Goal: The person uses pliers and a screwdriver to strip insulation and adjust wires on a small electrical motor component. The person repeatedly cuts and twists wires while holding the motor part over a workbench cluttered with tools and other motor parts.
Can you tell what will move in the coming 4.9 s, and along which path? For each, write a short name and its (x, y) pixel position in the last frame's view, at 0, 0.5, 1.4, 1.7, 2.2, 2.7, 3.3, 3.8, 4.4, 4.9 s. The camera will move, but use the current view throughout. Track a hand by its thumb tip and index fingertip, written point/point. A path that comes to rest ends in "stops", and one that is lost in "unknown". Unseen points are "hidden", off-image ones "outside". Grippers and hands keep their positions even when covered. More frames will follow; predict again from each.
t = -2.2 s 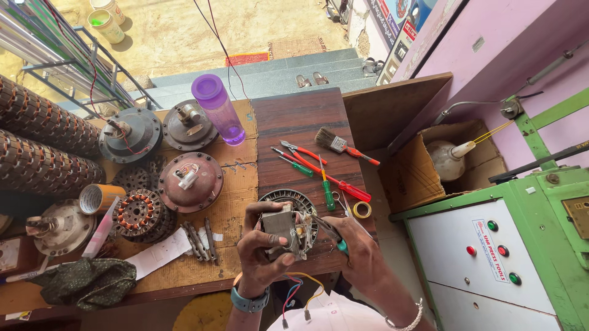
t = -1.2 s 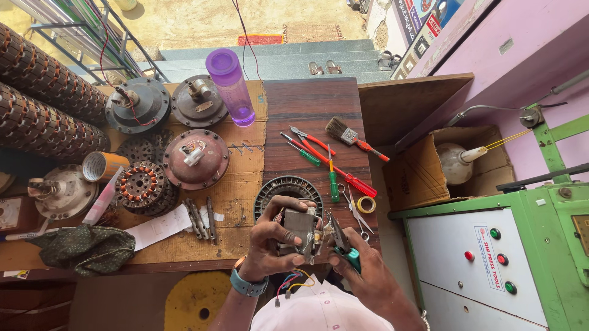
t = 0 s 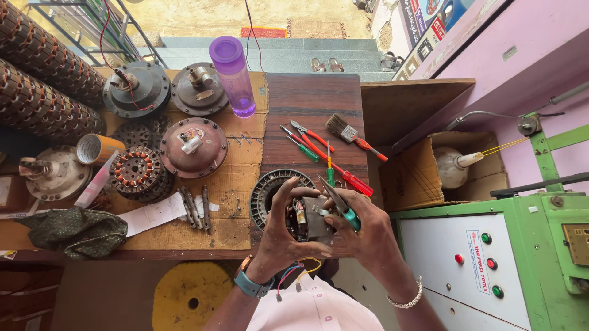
teal-handled long-nose pliers: (345, 210) (345, 205) (380, 186) (441, 163) (436, 208) (401, 217) (359, 224) (340, 235) (333, 243) (337, 246)
small grey motor stator with coloured wires: (311, 219) (325, 222) (315, 232) (284, 210) (236, 176) (244, 177) stops
thin curved metal strip: hidden hidden (356, 223) (408, 170) (413, 201) (371, 219) (316, 197) (317, 202) (315, 209) (314, 202)
left hand: (330, 259)/(295, 179) (340, 252)/(307, 170) (326, 245)/(321, 165) (285, 209)/(267, 148) (252, 177)/(244, 161) (296, 197)/(293, 174) (306, 193)/(296, 170) (317, 195)/(301, 156) (316, 201)/(304, 154) (312, 194)/(297, 149)
right hand: (326, 219)/(332, 191) (336, 217)/(335, 189) (386, 193)/(368, 176) (453, 163)/(443, 156) (443, 194)/(437, 193) (407, 216)/(394, 204) (350, 235)/(346, 215) (338, 253)/(332, 225) (327, 259)/(322, 235) (329, 263)/(324, 238)

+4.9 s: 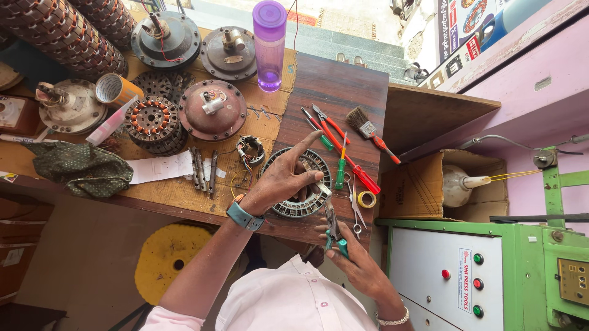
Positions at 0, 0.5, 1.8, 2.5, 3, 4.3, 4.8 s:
teal-handled long-nose pliers: (335, 234) (338, 237) (345, 216) (349, 211) (343, 192) (355, 181) (344, 192)
thin curved metal strip: (321, 187) (324, 189) (337, 184) (320, 165) (321, 167) (342, 165) (325, 143)
left hand: (323, 177)/(315, 129) (324, 181)/(315, 132) (341, 191)/(346, 179) (316, 159)/(322, 153) (323, 163)/(333, 155) (341, 162)/(349, 151) (324, 143)/(328, 136)
right hand: (324, 250)/(323, 225) (322, 244)/(329, 224) (334, 223)/(345, 202) (338, 223)/(343, 195) (327, 205)/(339, 181) (336, 185)/(350, 169) (327, 203)/(331, 175)

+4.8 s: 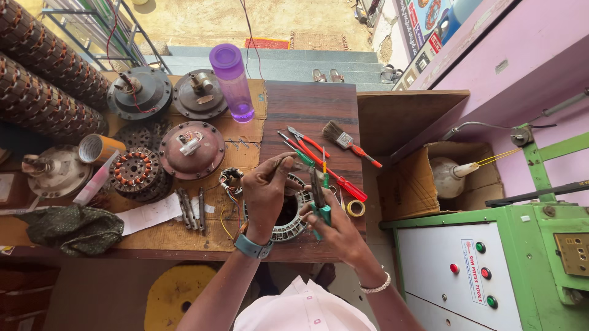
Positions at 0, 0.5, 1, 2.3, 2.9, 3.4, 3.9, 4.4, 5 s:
teal-handled long-nose pliers: (320, 204) (370, 239) (377, 265) (304, 227) stops
small grey motor stator with coloured wires: (232, 180) (232, 180) (241, 176) (268, 214) (307, 214) (318, 192) (343, 194) (324, 211) (303, 214)
thin curved metal strip: (285, 162) (239, 155) (232, 154) stops
left hand: (292, 161)/(296, 154) (232, 139)/(233, 140) (252, 191)/(244, 163) (255, 228)/(269, 203) (289, 275)/(292, 260) (293, 239)/(292, 238) (245, 251)/(248, 270) (196, 236)/(196, 252) (198, 255)/(199, 269)
right hand: (307, 217)/(309, 190) (361, 243)/(363, 225) (368, 269)/(371, 253) (301, 232)/(295, 195) (302, 208)/(302, 190) (336, 175)/(330, 154) (370, 169)/(351, 163) (319, 198)/(320, 188) (290, 204)/(297, 190)

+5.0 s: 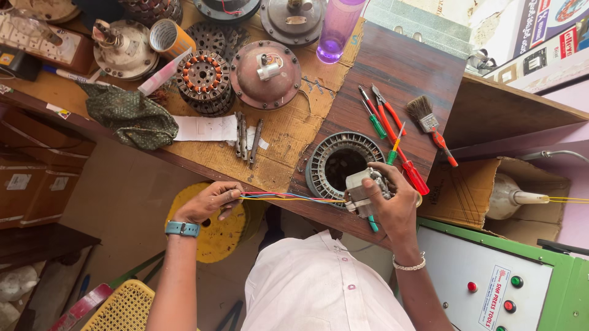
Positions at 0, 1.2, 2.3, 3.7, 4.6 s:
small grey motor stator with coloured wires: (367, 192) (379, 201) (397, 196) (391, 204) (362, 193)
left hand: (242, 191)/(239, 203) (348, 232)/(364, 195) (320, 169)/(320, 167) (342, 182)/(355, 174) (367, 230)/(374, 160)
right hand: (364, 180)/(371, 166) (388, 177)/(379, 164) (425, 186)/(382, 180) (425, 185)/(388, 181) (370, 202)/(402, 142)

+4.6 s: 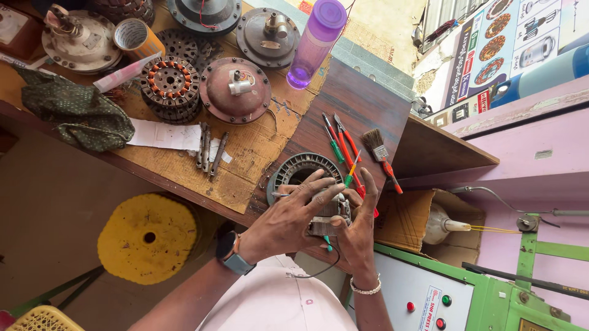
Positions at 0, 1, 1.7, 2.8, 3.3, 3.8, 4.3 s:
teal-handled long-nose pliers: hidden (337, 229) (337, 232) (501, 263) (398, 255) (413, 258) (518, 323)
small grey motor stator with coloured wires: (327, 213) (327, 198) (332, 197) (345, 208) (347, 210) (353, 215) (354, 214)
round grey ribbed motor housing: (304, 184) (304, 184) (304, 184) (304, 184) (304, 184) (327, 196) (325, 192)
left hand: (329, 250)/(339, 183) (331, 224)/(335, 176) (333, 224)/(336, 175) (346, 237)/(346, 193) (343, 240)/(354, 182) (347, 240)/(357, 189) (342, 244)/(358, 195)
right hand: (335, 222)/(363, 168) (346, 246)/(348, 239) (338, 253)/(349, 224) (474, 286)/(526, 253) (384, 271)/(408, 240) (398, 260)/(416, 232) (434, 276)/(468, 260)

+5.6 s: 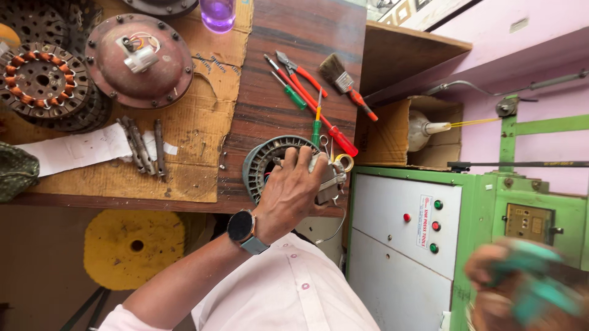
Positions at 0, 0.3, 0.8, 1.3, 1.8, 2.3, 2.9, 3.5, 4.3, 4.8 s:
teal-handled long-nose pliers: (534, 276) (390, 221) (389, 210) (357, 212) (361, 213) (353, 216) (368, 210) (373, 214) (380, 215) (382, 223)
small grey motor stator with coloured wires: (326, 182) (318, 187) (322, 185) (325, 187) (326, 188) (315, 189) (317, 185) (328, 185) (340, 186) (341, 187)
round grey ribbed motor housing: (283, 173) (280, 174) (295, 183) (295, 175) stops
left hand: (332, 213)/(320, 161) (331, 212)/(317, 156) (330, 217)/(321, 157) (320, 219)/(330, 166) (317, 221)/(331, 169) (311, 219)/(319, 170) (311, 216)/(318, 172) (326, 215)/(327, 168) (331, 207)/(348, 174) (334, 208)/(349, 176)
right hand: (431, 251)/(448, 219) (377, 217)/(396, 183) (378, 234)/(383, 201) (355, 238)/(363, 194) (366, 239)/(366, 194) (355, 234)/(349, 216) (362, 229)/(374, 191) (376, 233)/(370, 212) (394, 240)/(383, 195) (407, 253)/(388, 201)

